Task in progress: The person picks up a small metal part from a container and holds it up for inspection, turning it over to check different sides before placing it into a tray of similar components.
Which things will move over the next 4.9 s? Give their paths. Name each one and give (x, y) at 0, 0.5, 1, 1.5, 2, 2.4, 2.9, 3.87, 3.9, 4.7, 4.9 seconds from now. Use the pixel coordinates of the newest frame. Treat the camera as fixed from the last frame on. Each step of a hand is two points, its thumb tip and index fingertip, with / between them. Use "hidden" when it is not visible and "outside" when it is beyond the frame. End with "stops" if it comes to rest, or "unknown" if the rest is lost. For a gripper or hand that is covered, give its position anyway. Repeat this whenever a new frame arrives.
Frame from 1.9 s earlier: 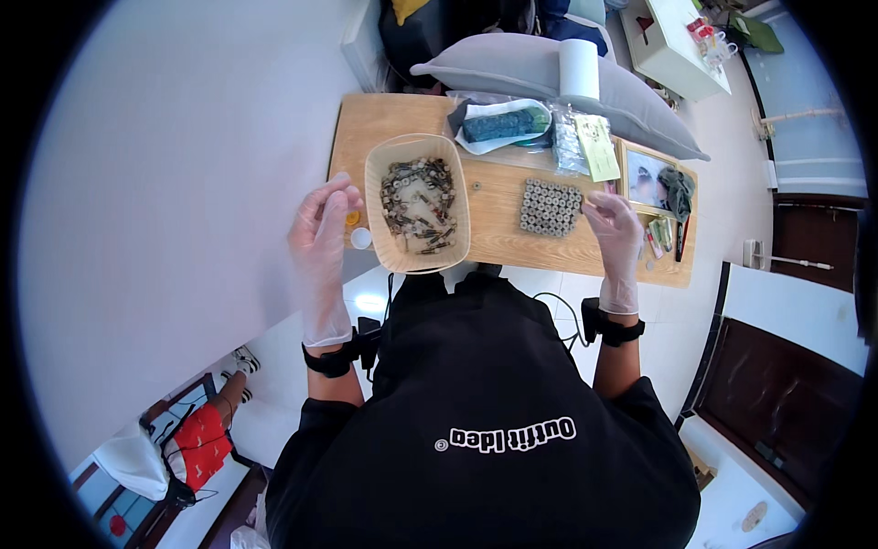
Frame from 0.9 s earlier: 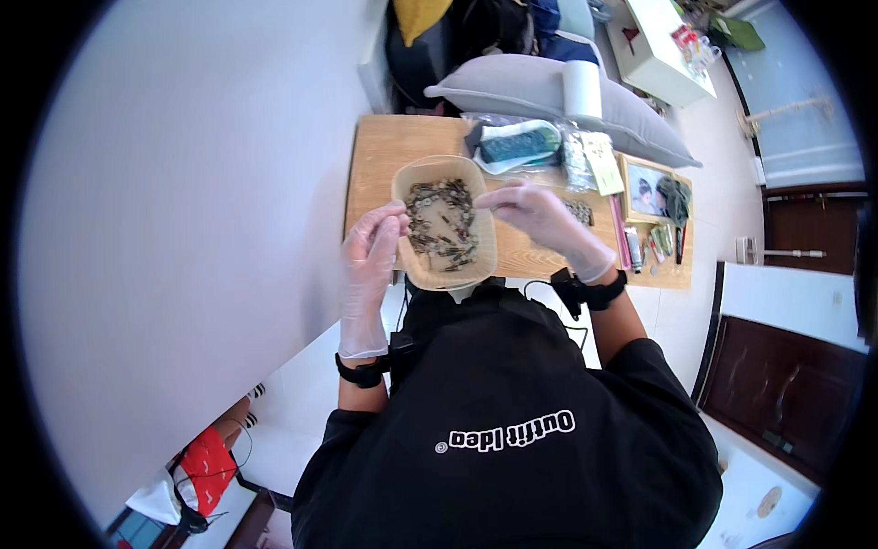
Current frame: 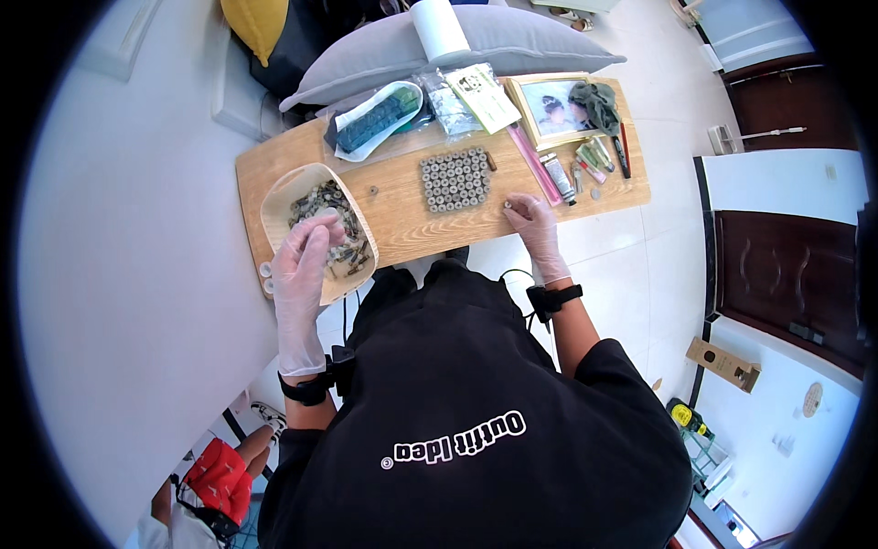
small round metal nut: hidden hidden hidden hidden (293, 231) (299, 253) (321, 247) (323, 265) (323, 265) (327, 272) (327, 273)
metal bolt fitting with washers: hidden hidden hidden hidden (290, 235) (293, 260) (314, 254) (315, 271) (315, 271) (318, 277) (318, 278)
left hand: (322, 230)/(331, 216) (310, 231)/(318, 216) (239, 259)/(242, 242) (245, 296)/(248, 281) (266, 276)/(257, 260) (297, 272)/(274, 254) (318, 266)/(296, 245) (327, 279)/(294, 262) (327, 280)/(293, 263) (330, 288)/(301, 270) (329, 285)/(300, 271)
right hand: (505, 211)/(509, 200) (492, 203)/(496, 188) (432, 181)/(422, 164) (329, 220)/(333, 214) (297, 238)/(297, 225) (306, 262)/(300, 245) (334, 257)/(314, 223) (331, 282)/(324, 245) (331, 283)/(324, 246) (336, 297)/(325, 252) (337, 285)/(318, 257)

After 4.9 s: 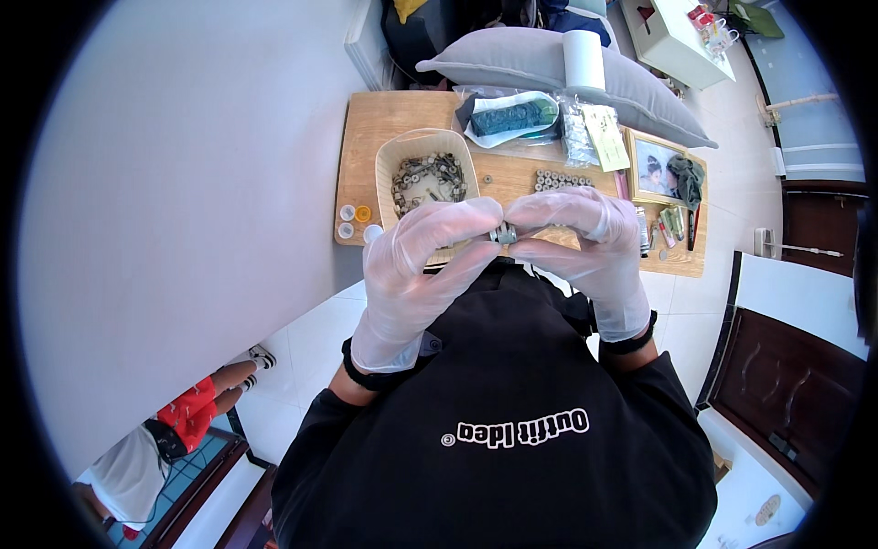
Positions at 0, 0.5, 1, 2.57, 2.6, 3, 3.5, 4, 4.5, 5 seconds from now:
small round metal nut: (509, 233) (511, 240) (513, 240) (512, 253) (512, 252) (520, 253) (521, 248) (529, 250) (530, 266) (526, 276)
metal bolt fitting with washers: (497, 235) (498, 243) (499, 243) (496, 251) (496, 251) (506, 256) (507, 250) (516, 253) (516, 269) (510, 277)
left hand: (495, 246)/(487, 220) (499, 249)/(489, 220) (502, 256)/(488, 225) (500, 269)/(488, 236) (500, 268)/(489, 236) (509, 272)/(500, 234) (511, 267)/(501, 232) (518, 268)/(510, 235) (515, 279)/(508, 248) (515, 293)/(507, 257)
right hand: (509, 249)/(515, 215) (507, 259)/(517, 224) (507, 259)/(520, 226) (509, 268)/(517, 236) (510, 269)/(518, 236) (514, 269)/(524, 233) (518, 261)/(530, 231) (522, 263)/(536, 232) (519, 269)/(537, 244) (513, 293)/(533, 258)

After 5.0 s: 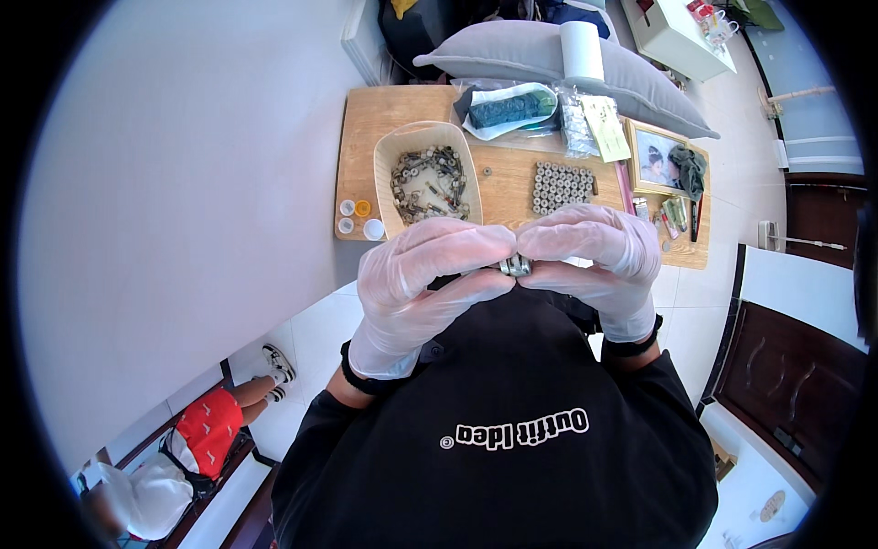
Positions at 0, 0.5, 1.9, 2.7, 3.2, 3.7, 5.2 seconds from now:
small round metal nut: (523, 265) (528, 258) (523, 250) (526, 262) (530, 261) (531, 262) (639, 191)
metal bolt fitting with washers: (506, 266) (511, 259) (508, 252) (510, 264) (515, 264) (516, 261) (465, 216)
left hand: (512, 282)/(502, 245) (514, 273)/(505, 235) (510, 274)/(500, 234) (506, 277)/(503, 245) (512, 275)/(501, 248) (519, 280)/(506, 242) (459, 233)/(456, 206)
right hand: (510, 282)/(530, 245) (518, 268)/(534, 235) (519, 258)/(530, 227) (519, 275)/(530, 240) (519, 285)/(537, 244) (524, 275)/(537, 248) (637, 202)/(646, 187)

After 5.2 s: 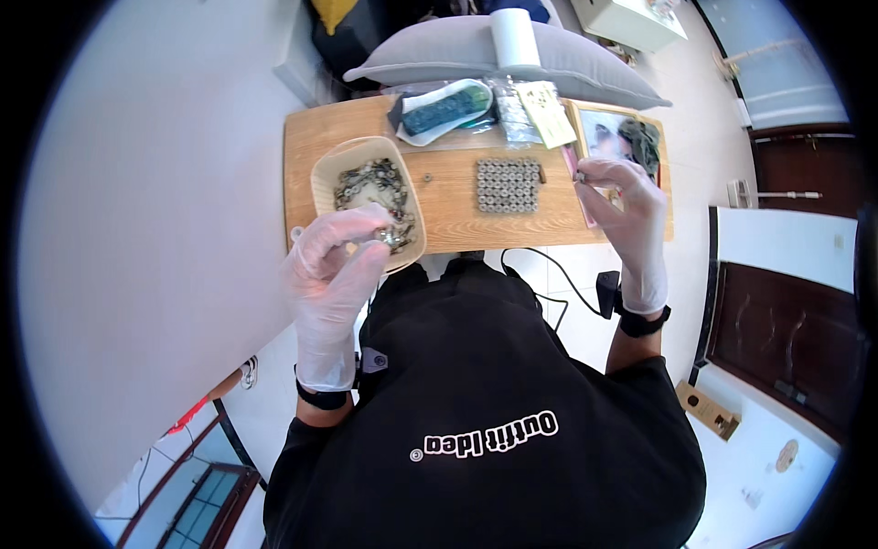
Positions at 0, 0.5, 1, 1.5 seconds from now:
small round metal nut: (579, 177) (538, 205) hidden hidden
metal bolt fitting with washers: (387, 236) (445, 228) (457, 229) (446, 218)
small brown metal cylinder: (542, 174) (542, 174) (548, 175) (567, 165)
left hand: (385, 253)/(375, 228) (443, 243)/(438, 219) (452, 241)/(451, 219) (439, 229)/(439, 208)
right hand: (578, 188)/(585, 172) (540, 209)/(545, 199) (549, 177)/(552, 172) (559, 172)/(560, 170)

